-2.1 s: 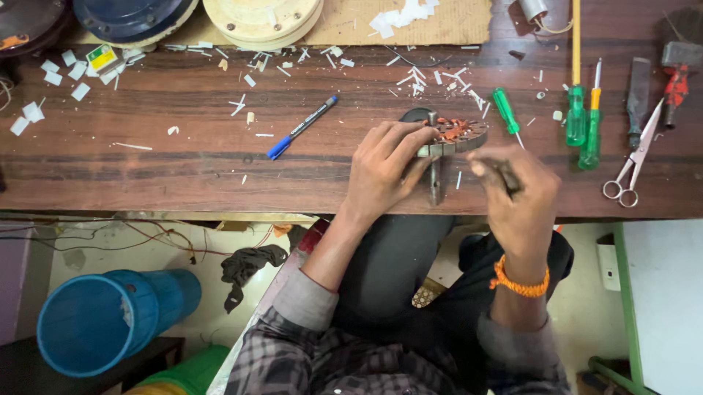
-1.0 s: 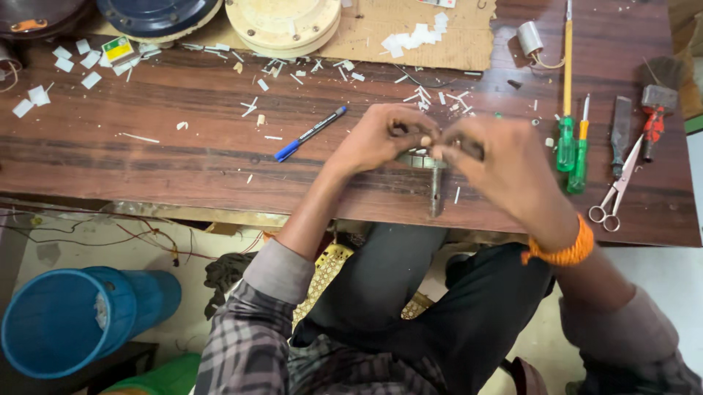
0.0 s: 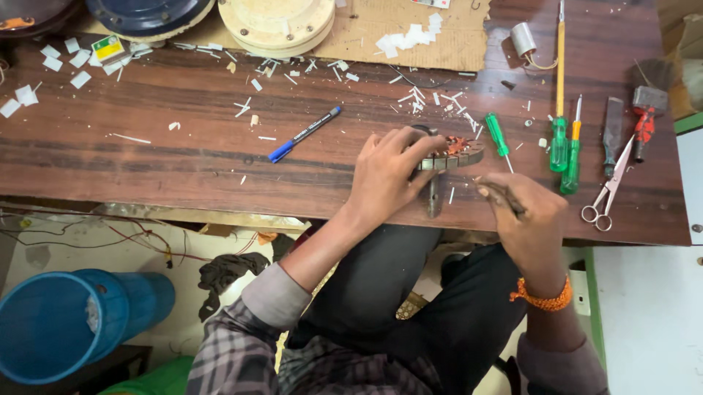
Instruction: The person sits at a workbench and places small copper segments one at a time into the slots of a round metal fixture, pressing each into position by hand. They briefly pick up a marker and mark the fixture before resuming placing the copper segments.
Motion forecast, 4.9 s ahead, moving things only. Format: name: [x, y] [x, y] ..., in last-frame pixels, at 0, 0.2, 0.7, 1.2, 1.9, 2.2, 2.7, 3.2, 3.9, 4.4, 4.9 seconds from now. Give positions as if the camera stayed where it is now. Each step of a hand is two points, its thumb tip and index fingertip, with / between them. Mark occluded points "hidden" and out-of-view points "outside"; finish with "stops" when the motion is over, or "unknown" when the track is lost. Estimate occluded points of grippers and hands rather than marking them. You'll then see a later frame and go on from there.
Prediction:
left hand: [432, 172]/[441, 139] [430, 171]/[441, 146] [449, 143]/[436, 108] [429, 143]/[440, 133] [443, 175]/[438, 136] [433, 165]/[442, 141] [430, 167]/[441, 141] [450, 134]/[450, 104] [428, 139]/[438, 130] stops
right hand: [487, 186]/[486, 177] [475, 158]/[477, 149] [447, 125]/[455, 109] [446, 166]/[448, 154] [459, 193]/[459, 191] [484, 165]/[482, 154] [465, 134]/[467, 120] [444, 112]/[453, 100] [437, 172]/[440, 163] [438, 167]/[441, 166] [432, 181]/[434, 175]

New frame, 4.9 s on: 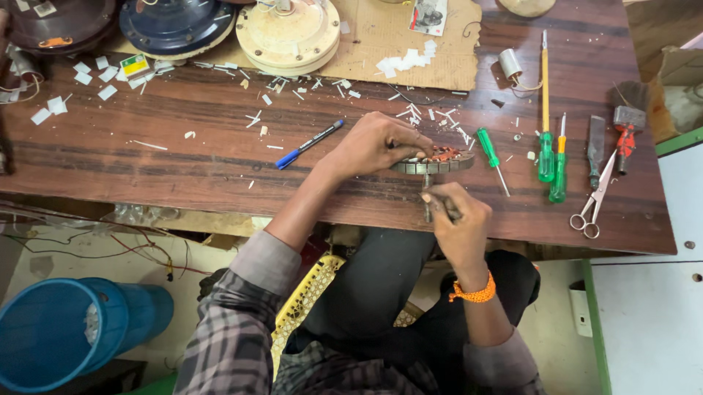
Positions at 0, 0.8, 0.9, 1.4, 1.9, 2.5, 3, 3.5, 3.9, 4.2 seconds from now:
left hand: [421, 156]/[433, 148] [418, 176]/[432, 150] [419, 178]/[430, 150] [438, 177]/[423, 145] [431, 161]/[440, 144] [431, 152]/[444, 142] [424, 158]/[432, 153] [433, 179]/[424, 144] [421, 177]/[431, 151] [424, 176]/[430, 147]
right hand: [430, 196]/[432, 190] [464, 174]/[461, 167] [458, 159]/[458, 153] [443, 127]/[448, 118] [436, 152]/[438, 147] [442, 158]/[455, 154] [435, 200]/[440, 194] [433, 214]/[438, 207] [478, 190]/[479, 181] [464, 153]/[467, 148]

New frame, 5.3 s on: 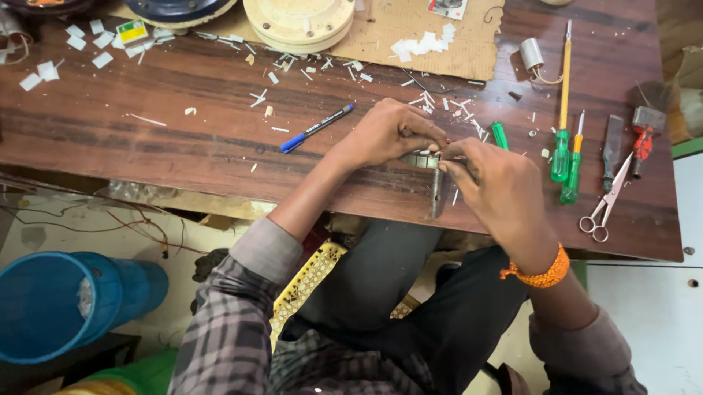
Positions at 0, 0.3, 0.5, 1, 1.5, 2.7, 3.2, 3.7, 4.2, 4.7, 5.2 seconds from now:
round metal stator with copper windings and shaft: [433, 158] [433, 156] [441, 155] [449, 155] [449, 157] [444, 159] [447, 156] [437, 158] [438, 156] [443, 159] [444, 159]
left hand: [431, 149]/[445, 139] [431, 147]/[443, 137] [430, 147]/[442, 137] [434, 148]/[446, 139] [442, 173]/[452, 142] [432, 175]/[435, 152] [455, 144]/[434, 126] [433, 148]/[444, 137] [426, 146]/[439, 138] [433, 174]/[445, 144] [435, 175]/[435, 149]
right hand: [441, 165]/[451, 149] [444, 161]/[463, 154] [464, 157]/[475, 154] [447, 182]/[453, 178] [470, 203]/[473, 197] [469, 147]/[478, 145] [453, 127]/[475, 119] [464, 171]/[464, 165] [420, 201]/[420, 194] [472, 207]/[474, 199] [469, 137]/[479, 141]

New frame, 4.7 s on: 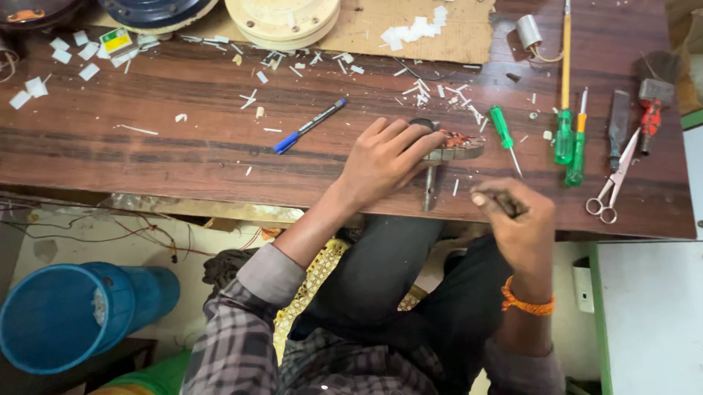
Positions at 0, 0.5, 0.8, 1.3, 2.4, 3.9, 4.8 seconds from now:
left hand: [433, 164]/[443, 132] [435, 164]/[433, 138] [439, 166]/[434, 139] [438, 136]/[451, 119] [438, 167]/[432, 133] [451, 127]/[452, 104] [447, 148]/[437, 133]
right hand: [475, 194]/[477, 186] [468, 123]/[479, 126] [451, 107]/[466, 102] [435, 130]/[451, 121] [433, 198]/[431, 191] [443, 109]/[454, 100] [424, 193]/[425, 189]

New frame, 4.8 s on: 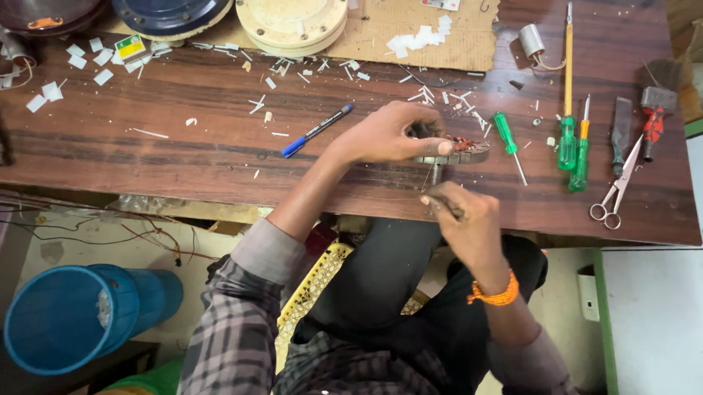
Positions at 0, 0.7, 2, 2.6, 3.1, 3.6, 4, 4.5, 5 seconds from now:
left hand: [451, 154]/[441, 139] [435, 168]/[445, 136] [433, 144]/[448, 135] [431, 142]/[444, 135] [445, 169]/[455, 136] [435, 169]/[441, 140] [443, 172]/[442, 137] [436, 142]/[449, 127] [426, 146]/[443, 139]
right hand: [428, 198]/[429, 195] [470, 165]/[471, 157] [440, 171]/[450, 163] [444, 180]/[443, 168] [467, 203]/[471, 201] [467, 146]/[473, 145] [453, 121]/[462, 117] [438, 141]/[452, 133] [435, 177]/[445, 170]

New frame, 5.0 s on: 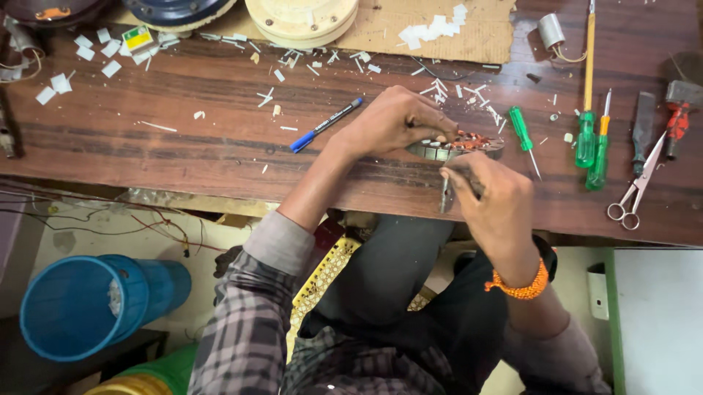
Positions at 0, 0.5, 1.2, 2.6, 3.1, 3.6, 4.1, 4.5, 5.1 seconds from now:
left hand: [436, 140]/[454, 133] [446, 163]/[451, 130] [439, 167]/[446, 138] [442, 167]/[437, 138] [452, 134]/[457, 122] [438, 140]/[454, 130] [447, 163]/[454, 132] [446, 163]/[451, 136] [463, 134]/[461, 102]
right hand: [445, 172]/[455, 165] [468, 189]/[469, 182] [474, 174]/[479, 169] [459, 112]/[463, 100] [451, 121]/[458, 110] [436, 186]/[446, 185] [506, 183]/[505, 171] [486, 121]/[490, 116] [462, 100]/[471, 90]

